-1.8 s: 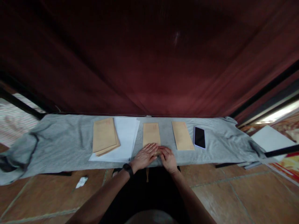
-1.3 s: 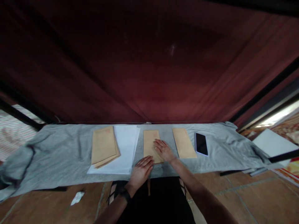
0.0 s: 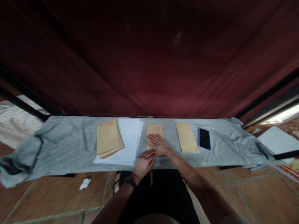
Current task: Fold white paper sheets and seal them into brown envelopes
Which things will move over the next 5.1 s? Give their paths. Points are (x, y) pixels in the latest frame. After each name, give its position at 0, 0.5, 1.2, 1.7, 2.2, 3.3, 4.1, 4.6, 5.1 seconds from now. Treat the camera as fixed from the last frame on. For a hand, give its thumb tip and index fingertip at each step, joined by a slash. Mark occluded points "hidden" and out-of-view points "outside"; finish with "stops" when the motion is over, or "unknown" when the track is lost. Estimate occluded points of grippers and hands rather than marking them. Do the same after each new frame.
left hand: (155, 159)/(158, 156) (155, 158)/(157, 156) (154, 156)/(157, 154) (154, 163)/(157, 155) (152, 164)/(153, 155) (161, 168)/(160, 156) (154, 171)/(153, 156) (154, 167)/(153, 156) unknown
right hand: (151, 143)/(147, 140) (164, 157)/(161, 154) (165, 154)/(163, 154) (158, 165)/(156, 156) (163, 163)/(161, 155) (161, 165)/(160, 156) (161, 165)/(161, 155) (161, 163)/(161, 154) (161, 161)/(160, 153)

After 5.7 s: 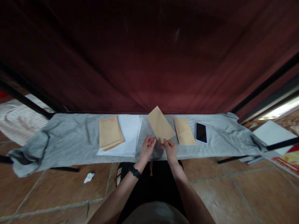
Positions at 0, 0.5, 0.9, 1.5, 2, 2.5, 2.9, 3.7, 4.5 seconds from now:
brown envelope: (161, 125) (157, 133) stops
left hand: (156, 140)/(154, 137) (155, 144)/(153, 146) (150, 145)/(149, 144) (159, 126)/(160, 121) (161, 131)/(163, 125) (164, 140)/(166, 133) (165, 149)/(168, 142) (164, 165)/(165, 153) (163, 166)/(164, 153)
right hand: (163, 140)/(162, 144) (158, 146)/(157, 148) (164, 154)/(160, 147) (164, 154)/(160, 146) (164, 153)/(160, 146) (165, 153)/(162, 147) (167, 152)/(164, 149) (160, 150)/(155, 146) (154, 136)/(151, 131)

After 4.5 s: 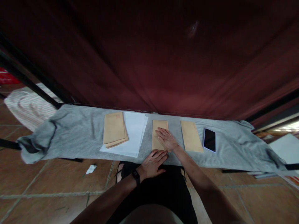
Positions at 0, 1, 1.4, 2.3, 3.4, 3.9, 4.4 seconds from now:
left hand: (166, 172)/(169, 157) (165, 171)/(169, 160) (164, 168)/(168, 158) (163, 163)/(165, 152) stops
right hand: (159, 137)/(156, 132) (164, 151)/(162, 142) (168, 161)/(166, 151) (170, 162)/(167, 152) (163, 132)/(162, 126) (162, 134)/(163, 127) (168, 152)/(167, 143)

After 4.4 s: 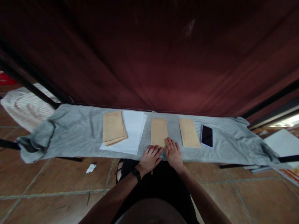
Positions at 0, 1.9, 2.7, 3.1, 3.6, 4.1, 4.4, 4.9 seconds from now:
brown envelope: (159, 133) hidden (191, 132) (193, 133) (191, 133) stops
left hand: (161, 159)/(163, 150) (159, 160)/(159, 148) (156, 154)/(156, 145) (155, 155)/(156, 146) (156, 152)/(156, 144) (183, 149)/(184, 140) (185, 146)/(186, 140) (184, 145)/(186, 141)

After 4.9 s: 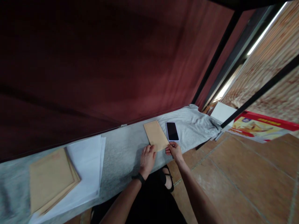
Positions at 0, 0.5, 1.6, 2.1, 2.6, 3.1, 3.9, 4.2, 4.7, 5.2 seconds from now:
white paper sheet: hidden hidden hidden hidden hidden hidden (93, 177) (93, 176) (108, 163) (116, 160)
left hand: (155, 153)/(156, 147) (155, 153)/(157, 149) (150, 166)/(153, 157) (70, 206)/(65, 194) (98, 197)/(91, 187) (93, 195)/(90, 186) (80, 196)/(82, 188) (77, 194)/(79, 190) (77, 195)/(79, 189) (87, 200)/(86, 189)
right hand: (167, 144)/(170, 144) (167, 144)/(170, 144) (167, 144)/(170, 146) (146, 163)/(146, 155) (140, 165)/(138, 157) (104, 173)/(104, 177) (97, 176)/(95, 179) (97, 175)/(96, 178) (126, 161)/(126, 164) unknown

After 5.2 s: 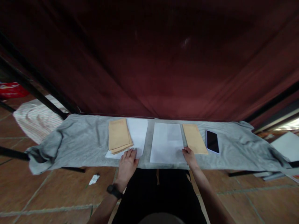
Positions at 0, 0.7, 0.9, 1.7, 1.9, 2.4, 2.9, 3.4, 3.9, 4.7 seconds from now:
white paper sheet: (157, 141) (166, 141) (165, 140) stops
left hand: (136, 159)/(137, 151) (152, 163)/(153, 157) (152, 162)/(153, 155) (158, 160)/(160, 153) (161, 156)/(161, 150) (168, 145)/(164, 135) (161, 147)/(159, 138) (163, 150)/(161, 141) stops

